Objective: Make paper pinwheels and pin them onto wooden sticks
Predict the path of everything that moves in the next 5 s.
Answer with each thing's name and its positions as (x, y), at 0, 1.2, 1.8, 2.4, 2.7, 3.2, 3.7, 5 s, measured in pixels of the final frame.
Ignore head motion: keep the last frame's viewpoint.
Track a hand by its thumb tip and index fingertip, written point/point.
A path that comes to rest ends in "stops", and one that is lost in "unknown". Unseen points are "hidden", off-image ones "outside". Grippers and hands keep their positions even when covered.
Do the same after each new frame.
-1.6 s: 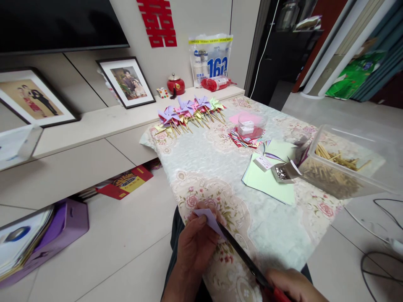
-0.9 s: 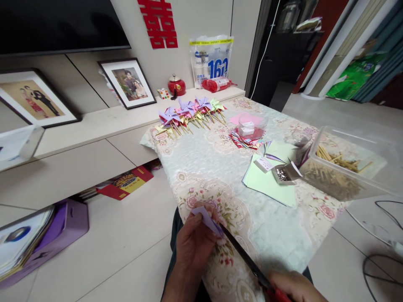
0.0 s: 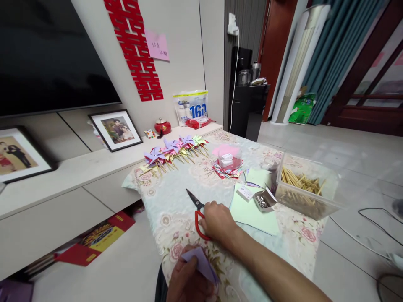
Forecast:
purple paper square: (201, 263) (224, 187) (220, 188) (221, 187) (223, 185) (226, 184) (226, 182) (219, 188)
left hand: (197, 257)/(194, 251) (223, 186)/(221, 179) (219, 184)/(217, 184) (218, 185)/(215, 182) (217, 184)/(215, 181) (221, 187)/(216, 181) (218, 186)/(218, 191) (221, 188)/(220, 184)
right hand: (203, 218)/(206, 213) (226, 181)/(225, 181) (229, 177)/(216, 184) (224, 183)/(216, 186) (229, 179)/(220, 182) (228, 185)/(226, 183) (225, 183)/(224, 183) (223, 184)/(223, 185)

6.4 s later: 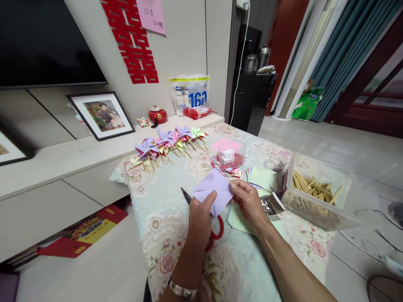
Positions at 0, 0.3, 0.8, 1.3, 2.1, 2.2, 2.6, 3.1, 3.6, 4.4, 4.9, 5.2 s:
purple paper square: (214, 191) (216, 192) (217, 191) (220, 189) (224, 195) (224, 195) (222, 199) (221, 200) (215, 197) (211, 193) (220, 188) (225, 183)
left hand: (217, 191)/(215, 187) (219, 192)/(216, 186) (220, 191)/(216, 185) (222, 192)/(220, 193) (214, 187)/(219, 187) (217, 188)/(220, 188) (224, 194)/(222, 188) (226, 197)/(223, 189) (218, 191)/(215, 185) (213, 188)/(209, 182) (214, 188)/(205, 187) (221, 192)/(219, 189)
right hand: (230, 184)/(227, 187) (229, 185)/(226, 188) (222, 193)/(224, 180) (228, 188)/(230, 175) (231, 186)/(235, 172) (231, 186)/(235, 173) (228, 188)/(230, 174) (227, 189)/(228, 176) (229, 188)/(229, 177) (227, 189)/(227, 179) (228, 189)/(231, 174) (234, 187)/(234, 175)

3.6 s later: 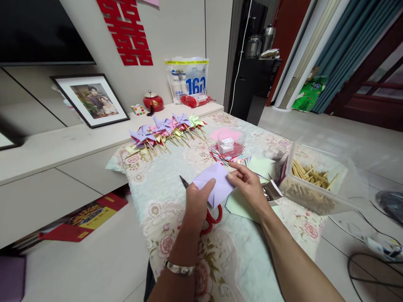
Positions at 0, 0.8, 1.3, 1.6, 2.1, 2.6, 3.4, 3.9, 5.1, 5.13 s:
purple paper square: (214, 184) (210, 180) (219, 175) (224, 171) (214, 173) (210, 181) (206, 179) (206, 179) (213, 175) (213, 175)
left hand: (217, 178)/(214, 173) (212, 175)/(207, 170) (213, 176)/(204, 175) (220, 180)/(218, 177) (215, 175)/(219, 173) (209, 175)/(209, 172) (209, 177)/(202, 174) (210, 177)/(203, 173) (214, 178)/(208, 175) (214, 178)/(209, 175)
right hand: (228, 175)/(228, 165) (226, 177)/(226, 166) (227, 176)/(231, 162) (233, 175)/(234, 163) (217, 188)/(214, 171) (223, 179)/(218, 174) (217, 189)/(210, 183) (218, 189)/(209, 182) (218, 184)/(221, 188) (219, 184)/(221, 189)

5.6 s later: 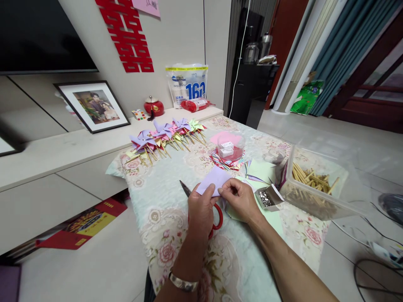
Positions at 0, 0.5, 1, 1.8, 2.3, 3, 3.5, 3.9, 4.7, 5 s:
purple paper square: (215, 180) (214, 181) (212, 182) (214, 180) (213, 180) (213, 180) (212, 181) (211, 181) (220, 194) (221, 197)
left hand: (217, 183)/(211, 179) (219, 185)/(213, 181) (216, 185)/(209, 182) (215, 183)/(212, 180) (213, 183)/(209, 181) (215, 184)/(211, 181) (217, 185)/(212, 181) (218, 185)/(211, 181) (224, 196)/(217, 187) (223, 198)/(218, 190)
right hand: (220, 189)/(223, 194) (220, 189)/(224, 194) (222, 189)/(222, 192) (219, 192)/(222, 197) (219, 190)/(222, 194) (221, 188)/(225, 193) (221, 188)/(224, 193) (219, 189)/(222, 194) (225, 192)/(223, 171) (226, 199)/(222, 173)

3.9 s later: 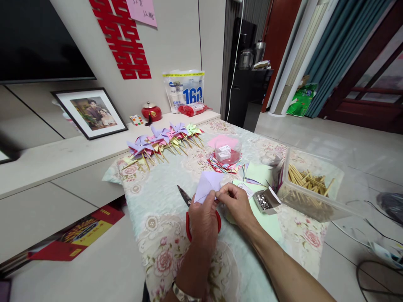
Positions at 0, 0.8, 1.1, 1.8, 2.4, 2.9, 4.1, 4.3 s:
purple paper square: (208, 185) (218, 199) (219, 202) (217, 194) (210, 192) stops
left hand: (215, 190)/(208, 186) (221, 200)/(215, 192) (221, 203)/(216, 194) (224, 197)/(217, 187) (214, 193)/(210, 185) (211, 192)/(208, 183) (215, 193)/(210, 186) (216, 194)/(211, 187)
right hand: (217, 194)/(220, 198) (222, 197)/(221, 175) (223, 204)/(219, 177) (220, 197)/(221, 172) (224, 198)/(221, 175) (223, 196)/(221, 174) (217, 201)/(218, 206) (217, 201)/(220, 204)

